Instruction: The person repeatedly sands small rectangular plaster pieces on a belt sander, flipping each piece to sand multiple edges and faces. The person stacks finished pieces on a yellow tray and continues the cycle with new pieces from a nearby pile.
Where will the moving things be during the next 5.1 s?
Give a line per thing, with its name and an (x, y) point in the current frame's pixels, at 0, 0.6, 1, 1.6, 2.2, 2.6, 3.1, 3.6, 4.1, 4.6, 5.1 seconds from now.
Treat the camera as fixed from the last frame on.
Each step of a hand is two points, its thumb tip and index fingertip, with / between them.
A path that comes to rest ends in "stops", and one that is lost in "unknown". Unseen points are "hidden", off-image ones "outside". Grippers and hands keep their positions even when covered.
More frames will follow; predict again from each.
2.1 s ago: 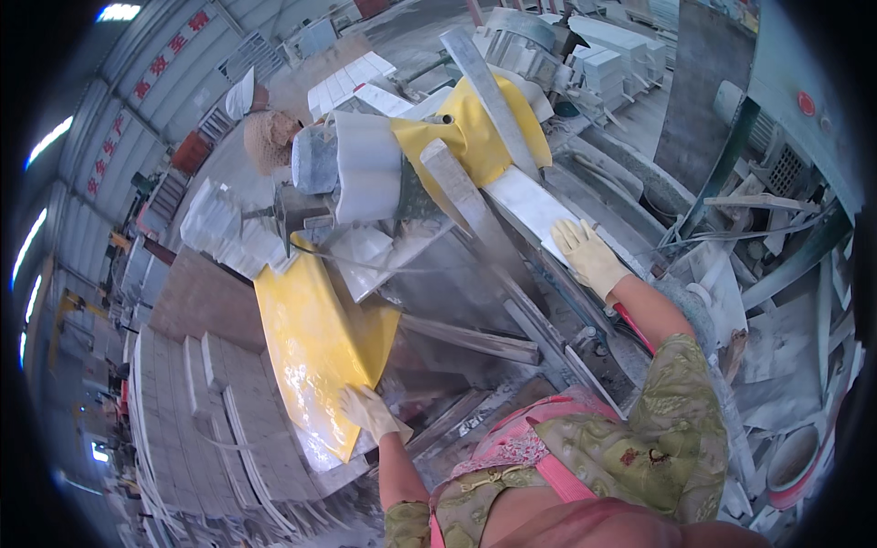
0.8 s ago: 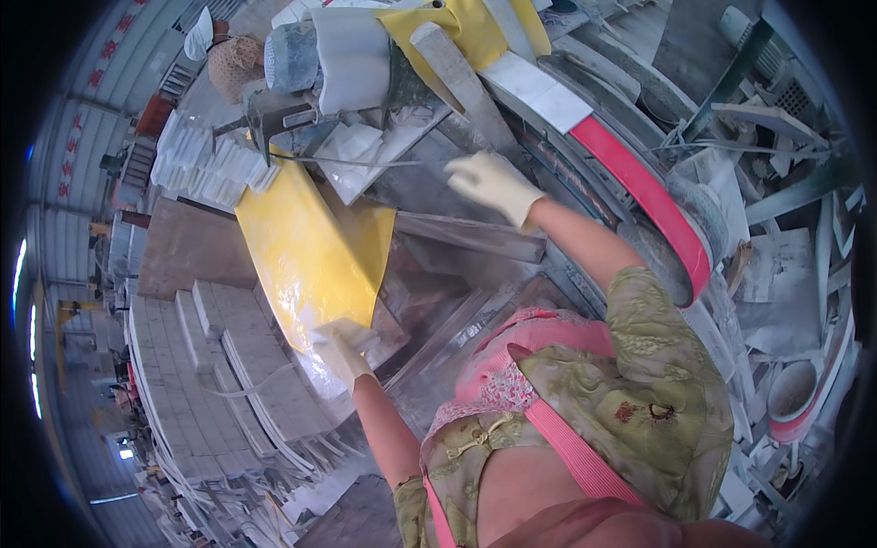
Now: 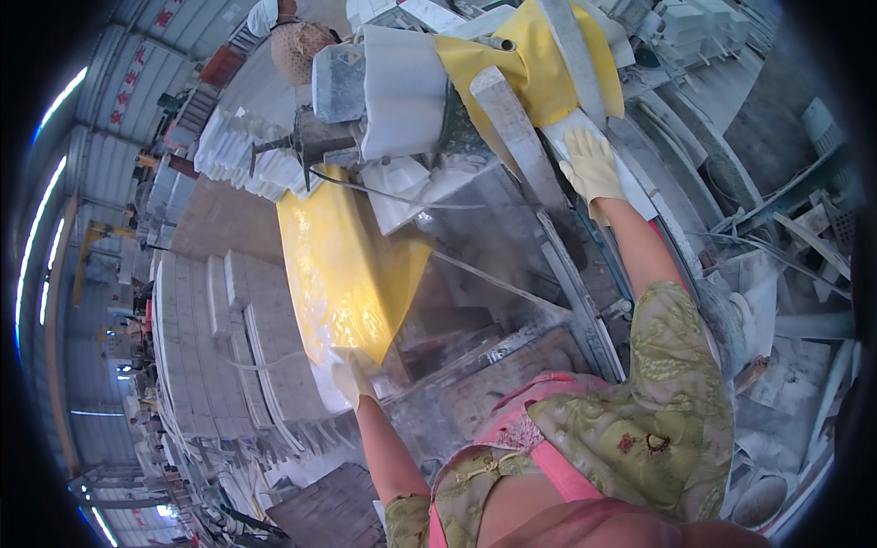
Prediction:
stack of white square tiles: (349, 362) (351, 356) (350, 355) (354, 357) (361, 335) (358, 332) (361, 324) (348, 343) stops
small bunch of white tiles: (586, 155) (626, 216) (623, 206) (619, 188) (371, 333) (358, 355) hidden hidden hidden hidden hidden
left hand: (348, 351)/(348, 355) (344, 342)/(348, 345) (343, 342)/(346, 345) (350, 340)/(348, 353) (361, 331)/(363, 330) (353, 328)/(363, 330) (370, 327)/(359, 328) (358, 335)/(341, 340) (353, 343)/(342, 345) stops
right hand: (564, 162)/(569, 132) (647, 257)/(634, 215) (643, 233)/(638, 204) (625, 195)/(610, 168) (380, 302)/(387, 296) (380, 342)/(372, 324) (505, 247)/(499, 252) (640, 244)/(629, 262) (619, 251)/(614, 262) (614, 256)/(609, 248) (609, 257)/(607, 252)

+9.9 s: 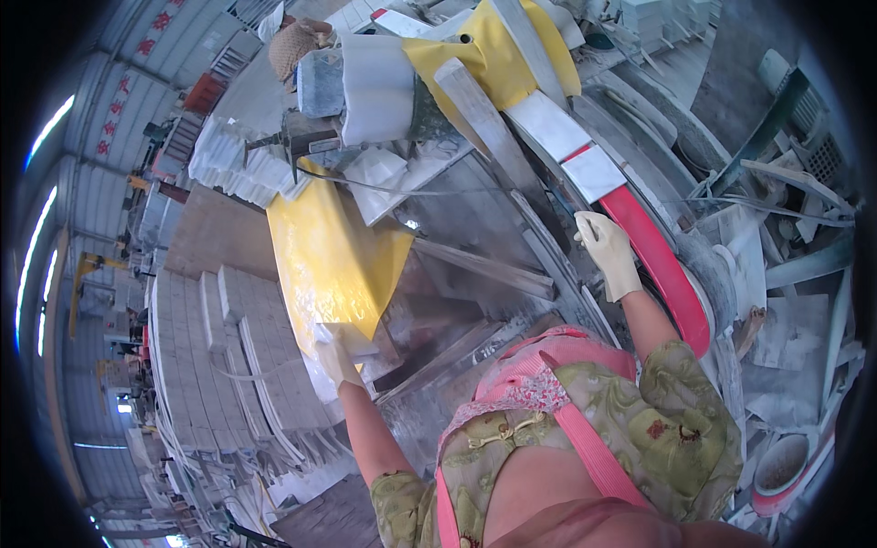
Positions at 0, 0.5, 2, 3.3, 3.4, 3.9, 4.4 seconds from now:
white square tile: (593, 173) (593, 173) (593, 173) (585, 178) (579, 171) (543, 157) (328, 341)
left hand: (338, 329)/(328, 336) (338, 329)/(331, 335) (339, 327)/(327, 331) (338, 330)/(327, 335) (339, 330)/(328, 334) (349, 325)/(338, 336) (337, 319)/(346, 328)
right hand: (578, 220)/(579, 219) (579, 220)/(579, 218) (575, 220)/(575, 219) (601, 182)/(577, 152) (599, 178)/(574, 147) (550, 149)/(557, 139) (351, 341)/(355, 322)

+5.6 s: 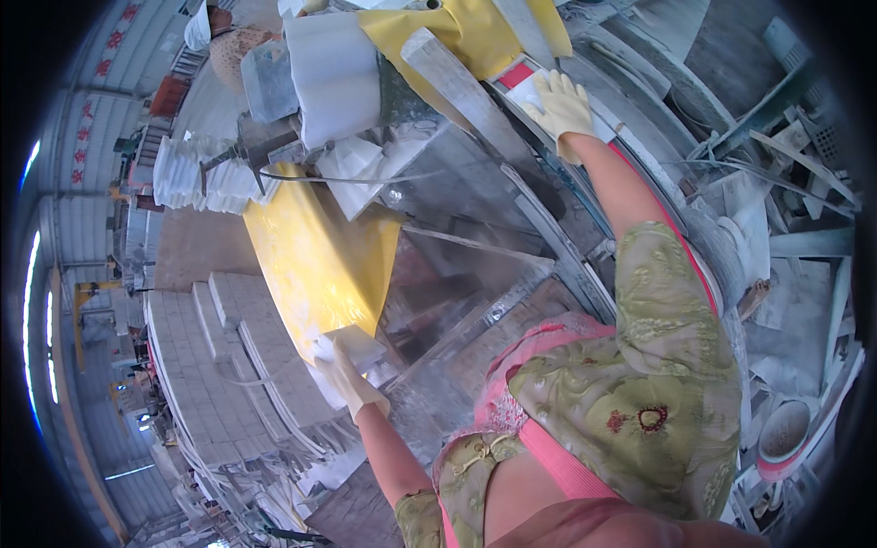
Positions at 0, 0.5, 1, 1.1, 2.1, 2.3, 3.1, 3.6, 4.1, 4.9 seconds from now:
stack of white square tiles: (344, 348) (344, 343) (343, 343) (345, 343) (340, 336) (341, 336) (346, 328) (344, 334) (349, 342) (337, 353)
small bunch of white tiles: (545, 107) (602, 157) (588, 146) (587, 146) (382, 278) (344, 325) (347, 331) hidden hidden hidden
left hand: (334, 341)/(317, 349) (336, 333)/(320, 342) (338, 334)/(328, 339) (339, 334)/(330, 338) (342, 323)/(332, 338) (335, 328)/(331, 338) (362, 322)/(347, 341) (362, 354)/(324, 332) (377, 347)/(342, 360) (357, 366)/(330, 358)
right hand: (527, 105)/(540, 74) (634, 207)/(618, 159) (619, 169)/(609, 141) (608, 166)/(594, 130) (384, 265)/(386, 257) (343, 326)/(342, 308) (372, 354)/(362, 309) (339, 290)/(340, 293) (326, 312)/(326, 310) (332, 347)/(325, 333)

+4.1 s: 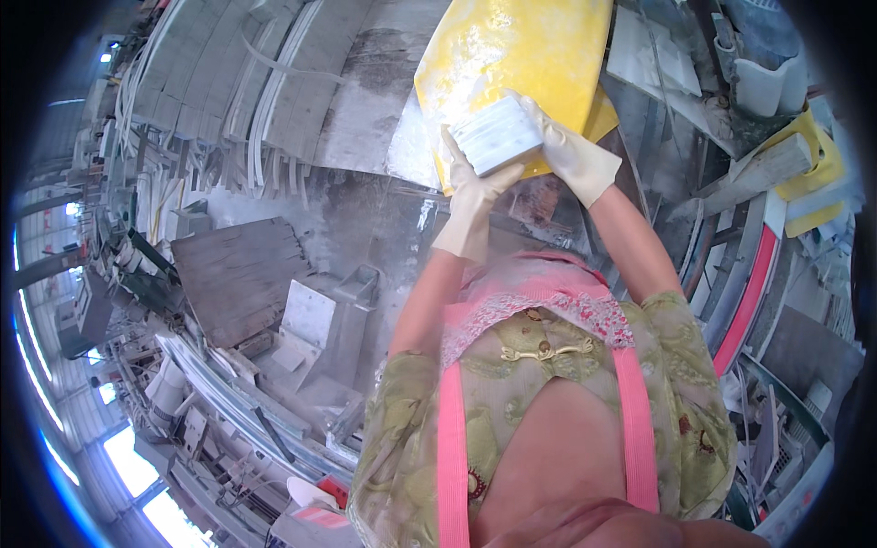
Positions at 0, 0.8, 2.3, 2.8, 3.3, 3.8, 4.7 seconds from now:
stack of white square tiles: (496, 136) (504, 133) outside outside outside outside outside
left hand: (518, 173)/(439, 132) (491, 167)/(468, 126) outside outside outside outside outside
right hand: (544, 98)/(515, 88) (499, 125)/(487, 100) (538, 90)/(549, 63) (539, 90)/(550, 63) (539, 91)/(549, 64) (539, 88)/(548, 61) (539, 83)/(549, 56)

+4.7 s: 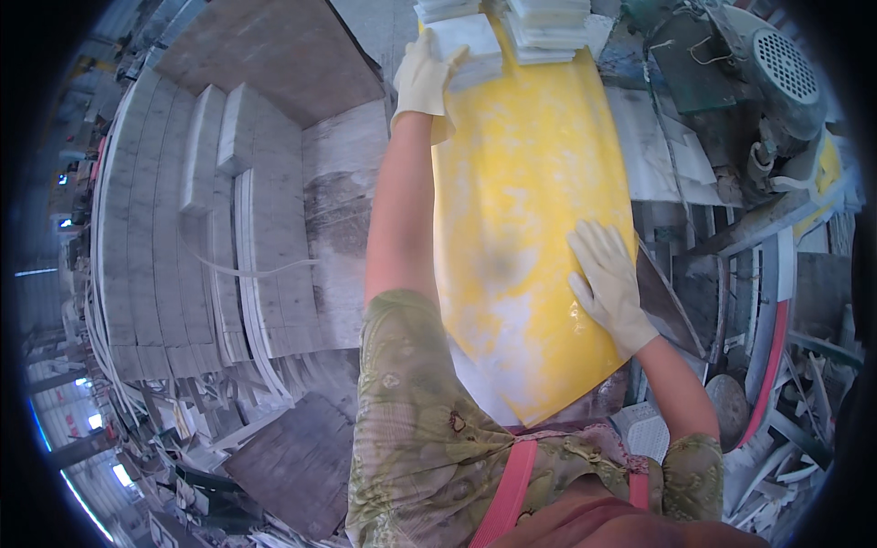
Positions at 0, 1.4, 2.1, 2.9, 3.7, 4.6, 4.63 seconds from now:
stack of white square tiles: (463, 49) (493, 76) stops
left hand: (455, 53)/(423, 30) (638, 424)/(637, 407) (627, 414)/(624, 402) (613, 367)/(607, 361) (643, 377)/(635, 368) (627, 364)/(614, 362) (628, 364)/(614, 362)
right hand: (578, 276)/(578, 234) (742, 407)/(741, 405) (731, 407)/(733, 408) (733, 371)/(735, 375) (736, 368)/(741, 368) (684, 417)/(685, 413) (682, 420)/(683, 417)

